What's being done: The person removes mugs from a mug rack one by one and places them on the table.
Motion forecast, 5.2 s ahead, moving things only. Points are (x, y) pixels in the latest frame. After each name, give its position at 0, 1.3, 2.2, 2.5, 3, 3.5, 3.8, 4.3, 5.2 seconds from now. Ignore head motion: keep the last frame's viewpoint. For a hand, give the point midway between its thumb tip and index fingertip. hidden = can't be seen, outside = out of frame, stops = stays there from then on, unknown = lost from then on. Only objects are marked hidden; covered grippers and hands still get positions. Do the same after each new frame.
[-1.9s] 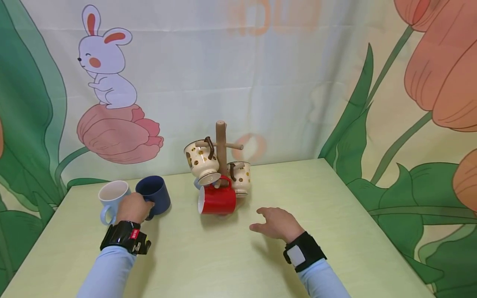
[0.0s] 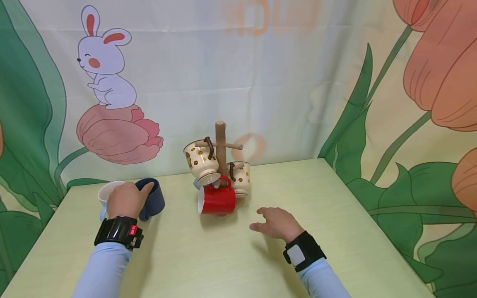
cream patterned mug with brown handle: (202, 162) (202, 162) (202, 162) (205, 165) (207, 165) (211, 168) (213, 168) (217, 170) (222, 172)
left hand: (151, 189) (195, 146) (200, 147) (200, 146) (201, 148) (203, 150) (203, 151) (205, 152) (213, 153)
right hand: (247, 212) (236, 156) (232, 151) (232, 151) (234, 149) (234, 147) (234, 145) (235, 143) (234, 139)

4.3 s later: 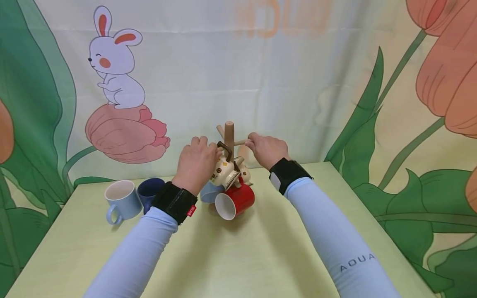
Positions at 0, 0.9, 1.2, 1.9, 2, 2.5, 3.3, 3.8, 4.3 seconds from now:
left hand: (213, 153) (221, 154) (220, 154) (202, 138) (202, 138) (210, 132) (217, 135) stops
right hand: (242, 145) (242, 141) (242, 141) (245, 141) (244, 143) (222, 157) (223, 160) (223, 160) (228, 158)

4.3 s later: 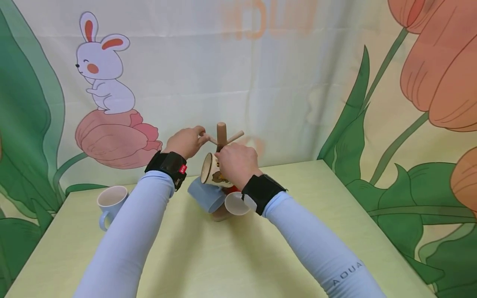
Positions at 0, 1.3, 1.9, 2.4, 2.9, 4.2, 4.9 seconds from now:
cream patterned mug with brown handle: (214, 171) (223, 168) (226, 168) (229, 167) (233, 166) (235, 164) (238, 164)
left hand: (205, 138) (202, 143) (203, 145) (204, 146) (206, 147) (202, 148) (193, 170)
right hand: (220, 160) (230, 156) (233, 154) (235, 152) (236, 150) (234, 147) (252, 152)

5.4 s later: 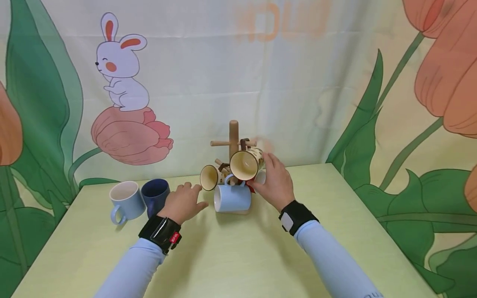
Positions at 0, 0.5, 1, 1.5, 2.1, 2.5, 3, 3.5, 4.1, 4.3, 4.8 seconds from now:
cream patterned mug with brown handle: (247, 163) (244, 164) (244, 164) (253, 161) (274, 162) (276, 175) (252, 212) (246, 230) (241, 224) (234, 216) (195, 183)
left hand: (203, 192) (205, 208) (205, 212) (206, 212) (206, 208) (213, 202) (223, 190) (227, 210) (218, 213) (212, 206) (178, 184)
right hand: (249, 165) (242, 165) (242, 164) (247, 161) (265, 161) (266, 171) (245, 198) (239, 209) (241, 200) (242, 198) (252, 200)

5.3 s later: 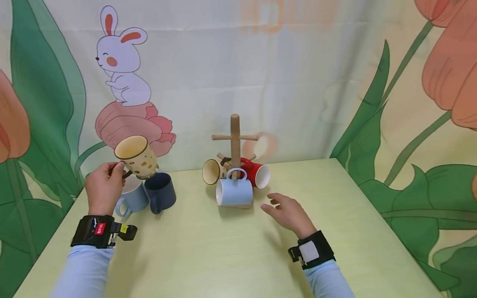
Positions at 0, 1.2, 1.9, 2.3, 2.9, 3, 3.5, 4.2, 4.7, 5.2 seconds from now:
cream patterned mug with brown handle: (137, 157) (101, 191) stops
left hand: (130, 162) (102, 193) (105, 197) (99, 192) (125, 170) (131, 167) (165, 160) (206, 158) (217, 153) (220, 154)
right hand: (256, 196) (260, 198) (258, 199) (256, 200) (255, 201) (255, 201) (252, 200) (239, 182) (231, 177) (228, 177)

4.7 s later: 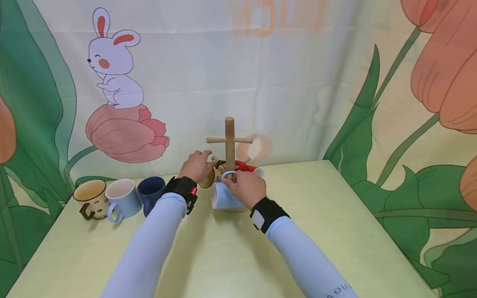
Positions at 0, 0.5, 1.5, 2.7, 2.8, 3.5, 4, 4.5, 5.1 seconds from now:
left hand: (212, 155) (215, 156) (213, 159) (210, 164) (210, 164) (211, 166) (212, 168) stops
right hand: (227, 180) (223, 180) (227, 181) (234, 179) (234, 179) (236, 178) (238, 176) stops

